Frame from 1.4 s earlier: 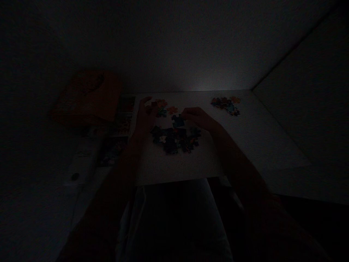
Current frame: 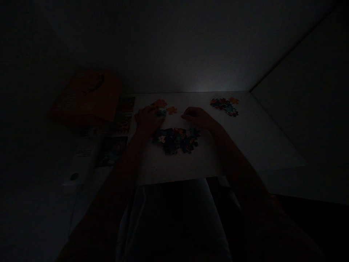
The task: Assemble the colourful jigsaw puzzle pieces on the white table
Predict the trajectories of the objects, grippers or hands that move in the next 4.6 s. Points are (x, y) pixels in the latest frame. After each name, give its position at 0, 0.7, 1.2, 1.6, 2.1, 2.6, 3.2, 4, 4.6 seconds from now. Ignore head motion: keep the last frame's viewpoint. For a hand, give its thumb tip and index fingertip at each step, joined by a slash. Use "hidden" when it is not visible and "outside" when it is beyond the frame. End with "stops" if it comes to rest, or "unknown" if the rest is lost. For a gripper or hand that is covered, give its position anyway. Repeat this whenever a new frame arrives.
teal puzzle piece: (161, 114) (163, 115) (164, 116) (170, 116) (179, 132) stops
orange-backed pink puzzle piece: (172, 111) (172, 111) (172, 111) (175, 113) (177, 110) (173, 114) (178, 124) (179, 120) (179, 117)
left hand: (162, 119)/(159, 111) (163, 120)/(156, 110) (164, 121)/(158, 114) (169, 122)/(165, 114) (163, 113)/(159, 110) (156, 116)/(154, 111) (154, 117)/(153, 110) (155, 116)/(152, 110) (175, 138)/(175, 130)
right hand: (180, 117)/(184, 119) (179, 119)/(180, 119) (178, 119)/(176, 113) (175, 117)/(177, 111) (178, 112)/(183, 109) (178, 116)/(182, 114) (178, 119)/(179, 116) (180, 124)/(178, 118) (178, 122)/(178, 114)

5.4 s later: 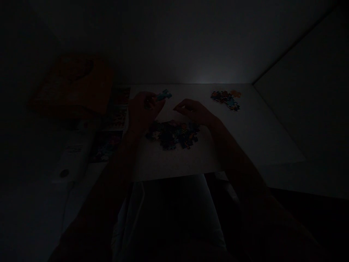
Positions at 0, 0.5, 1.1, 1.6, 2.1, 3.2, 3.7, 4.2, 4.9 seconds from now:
teal puzzle piece: (164, 95) (209, 73) (232, 94) hidden hidden hidden hidden hidden hidden
orange-backed dark puzzle piece: (159, 101) (159, 101) (159, 101) (175, 104) (176, 103) (176, 99) (177, 100) (178, 100) (174, 102)
orange-backed multicoloured puzzle piece: hidden hidden (152, 103) (161, 105) (162, 106) (161, 99) (161, 98) (163, 99) (166, 104)
left hand: (164, 102)/(155, 98) (155, 103)/(147, 98) (152, 106)/(147, 102) (163, 105)/(160, 101) (163, 105)/(162, 100) (166, 107)/(162, 97) (164, 107)/(159, 94) (164, 110)/(160, 95) (171, 115)/(167, 98)
right hand: (175, 108)/(175, 112) (212, 78)/(208, 89) (186, 94)/(190, 98) (173, 111)/(174, 105) (176, 103)/(178, 109) (180, 105)/(177, 96) (177, 106)/(178, 94) (177, 109)/(179, 94) (173, 110)/(172, 98)

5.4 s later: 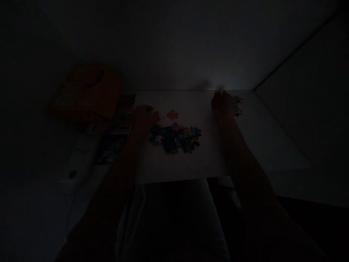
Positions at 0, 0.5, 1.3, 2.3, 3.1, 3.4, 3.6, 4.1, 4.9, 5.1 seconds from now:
orange-backed dark puzzle piece: (220, 92) (252, 104) stops
orange-backed multicoloured puzzle piece: (204, 106) (239, 102) (239, 102) (239, 102) hidden hidden hidden hidden hidden hidden
orange-backed pale green puzzle piece: (172, 114) (173, 115) (174, 115) (180, 120) stops
orange-backed blue puzzle piece: (155, 116) (158, 118) (165, 113) (174, 114) (225, 100) (234, 107) hidden hidden hidden hidden
left hand: (156, 113)/(152, 110) (160, 118)/(154, 115) (167, 108)/(162, 107) (174, 115)/(169, 113) (170, 113)/(167, 113) (165, 110)/(163, 113) (167, 117)/(166, 118) (168, 141)/(160, 125) (171, 127)/(166, 115) (161, 123)/(154, 113)
right hand: (221, 87)/(214, 91) (175, 118)/(174, 109) (175, 119)/(175, 110) (177, 112)/(173, 110) (231, 96)/(237, 99) (214, 122)/(215, 118) (184, 144)/(180, 131) (194, 145)/(199, 125) (194, 144)/(196, 127) (200, 139)/(196, 128)

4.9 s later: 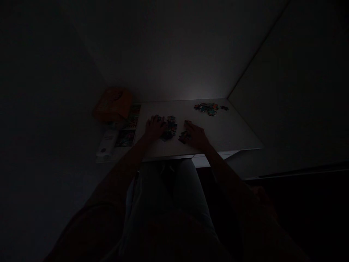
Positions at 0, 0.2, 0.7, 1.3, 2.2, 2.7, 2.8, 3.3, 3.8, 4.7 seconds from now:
dark navy puzzle piece: hidden (156, 118) (155, 120) (152, 117) (153, 113) (154, 109) stops
left hand: (165, 125)/(162, 118) (159, 123)/(154, 117) (166, 135)/(165, 126) (165, 132)/(159, 124) (163, 120)/(155, 114) unknown

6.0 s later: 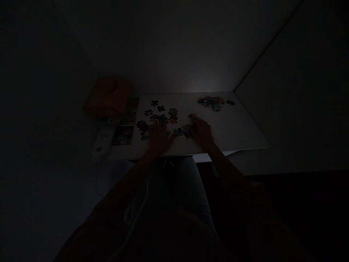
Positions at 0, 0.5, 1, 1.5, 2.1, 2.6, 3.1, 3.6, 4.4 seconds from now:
green and orange puzzle piece: (193, 116) (193, 116) (193, 116) (193, 116) (193, 116) (196, 114) (196, 116) (196, 116) (201, 116)
left hand: (176, 133)/(165, 122) (175, 124)/(170, 115) (185, 122)/(182, 114) (185, 121)/(179, 113) (183, 120)/(177, 110) (175, 120)/(166, 112) (168, 140)/(160, 129) (181, 137)/(176, 122) (166, 131)/(150, 120)

